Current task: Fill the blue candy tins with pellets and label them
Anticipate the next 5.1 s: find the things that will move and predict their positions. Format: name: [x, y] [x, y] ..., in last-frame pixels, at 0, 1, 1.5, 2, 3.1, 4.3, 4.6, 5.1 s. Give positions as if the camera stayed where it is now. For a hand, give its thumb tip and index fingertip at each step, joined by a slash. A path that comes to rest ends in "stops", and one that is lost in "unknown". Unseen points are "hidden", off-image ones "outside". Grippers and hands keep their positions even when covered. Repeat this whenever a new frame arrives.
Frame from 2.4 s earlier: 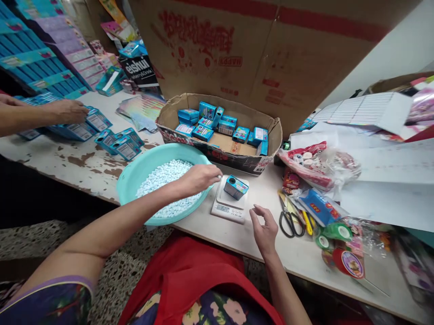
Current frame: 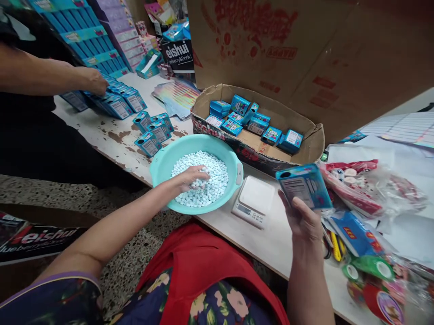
blue candy tin: [304, 188] [218, 169] [213, 173] [211, 174] [216, 172] [206, 177] [209, 175] [213, 174]
left hand: [210, 178]/[210, 175] [196, 150]/[197, 154] [201, 140]/[199, 144] [207, 140]/[204, 146] [199, 142]/[200, 148] [188, 146]/[190, 150] [192, 141]/[191, 148] [204, 141]/[201, 149]
right hand: [288, 195]/[297, 181] [210, 172]/[218, 162] [205, 176]/[212, 168] [206, 175]/[212, 167] [215, 175]/[221, 166] [202, 180]/[205, 171] [202, 177]/[207, 169] [206, 176]/[212, 167]

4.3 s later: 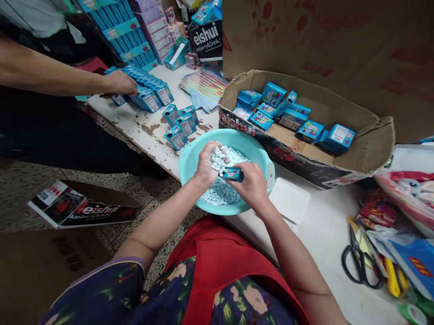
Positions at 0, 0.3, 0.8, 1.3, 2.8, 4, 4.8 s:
blue candy tin: [232, 174] [236, 173] [240, 172] [238, 173] [283, 191] [294, 198] [298, 195]
left hand: [219, 141]/[219, 146] [223, 136]/[220, 144] [236, 136]/[231, 146] [240, 136]/[235, 146] [221, 186]/[222, 179] [239, 176]/[238, 174] [296, 184]/[302, 191]
right hand: [229, 178]/[232, 169] [230, 175]/[235, 167] [234, 174]/[241, 166] [235, 176]/[239, 166] [282, 199]/[294, 183] [329, 215]/[335, 212] [297, 199]/[302, 194]

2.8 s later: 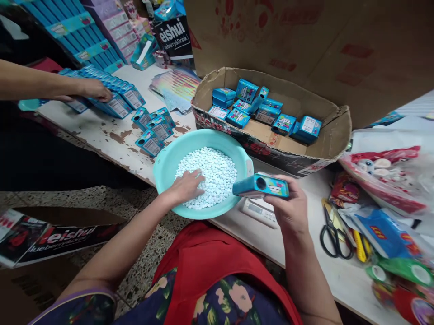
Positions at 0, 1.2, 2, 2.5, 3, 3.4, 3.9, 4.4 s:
blue candy tin: [261, 187] [274, 190] [277, 188] [277, 188] [277, 189] [277, 189] [278, 189] [285, 199]
left hand: [203, 189]/[204, 182] [219, 177]/[218, 175] [272, 178]/[279, 184] [278, 168]/[280, 171] [233, 167]/[230, 166] [237, 176]/[236, 178] [250, 173]/[250, 173] [268, 186]/[271, 189]
right hand: [259, 195]/[270, 178] [305, 202]/[310, 199] [275, 192]/[279, 186] [277, 196]/[284, 185] [314, 214]/[317, 210] [304, 208]/[307, 204] [280, 197]/[287, 188] [291, 208]/[295, 195]

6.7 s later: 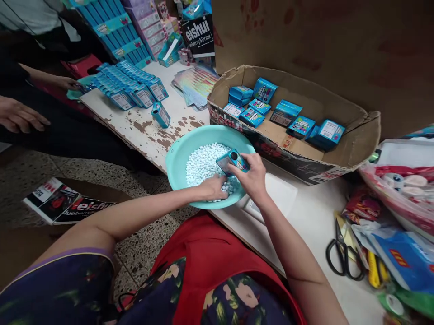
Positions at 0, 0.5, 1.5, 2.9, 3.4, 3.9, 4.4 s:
blue candy tin: [233, 162] [227, 171] [225, 166] [239, 161] [235, 164] [217, 168] [218, 168]
left hand: [227, 194]/[225, 182] [217, 150]/[213, 150] [223, 136]/[219, 143] [235, 191]/[236, 177] [212, 180]/[208, 182] [203, 136]/[204, 143] [215, 136]/[212, 149]
right hand: [231, 164]/[237, 155] [221, 175]/[225, 163] [218, 171]/[231, 155] [237, 160]/[252, 153] [232, 164]/[247, 155] [210, 173]/[219, 159] [213, 172]/[221, 160]

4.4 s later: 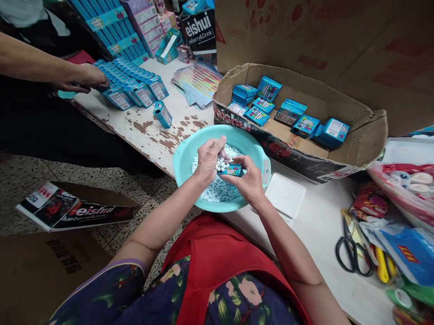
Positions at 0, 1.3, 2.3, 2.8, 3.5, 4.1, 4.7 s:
blue candy tin: [231, 170] [235, 169] [237, 169] [230, 172] [296, 192] stops
left hand: [228, 137]/[224, 151] [234, 144]/[238, 143] [214, 149]/[215, 156] [214, 128]/[213, 152] [226, 180]/[225, 172] [226, 182]/[225, 173] [227, 183]/[227, 178]
right hand: [224, 174]/[232, 162] [228, 172]/[241, 158] [233, 172]/[245, 161] [226, 177]/[239, 165] [302, 195]/[322, 188] [354, 226]/[354, 225] [302, 200]/[314, 193]

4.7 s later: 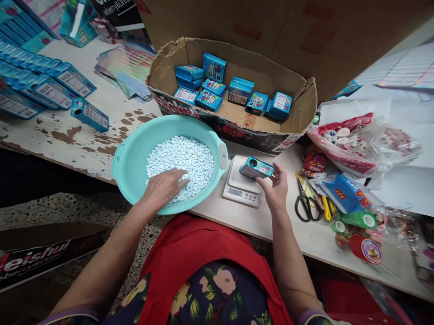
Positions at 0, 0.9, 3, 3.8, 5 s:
blue candy tin: [257, 169] [222, 145] [81, 123] [81, 123] hidden
blue candy tin: [281, 104] [281, 104] [206, 153] [181, 166] [181, 170]
left hand: [187, 180]/[187, 174] [182, 148]/[188, 148] [206, 185]/[207, 180] [152, 145]/[153, 151] [159, 133]/[162, 144]
right hand: [260, 176]/[270, 167] [218, 153]/[225, 137] [192, 173]/[217, 139] [184, 171]/[186, 159] [183, 176]/[186, 164]

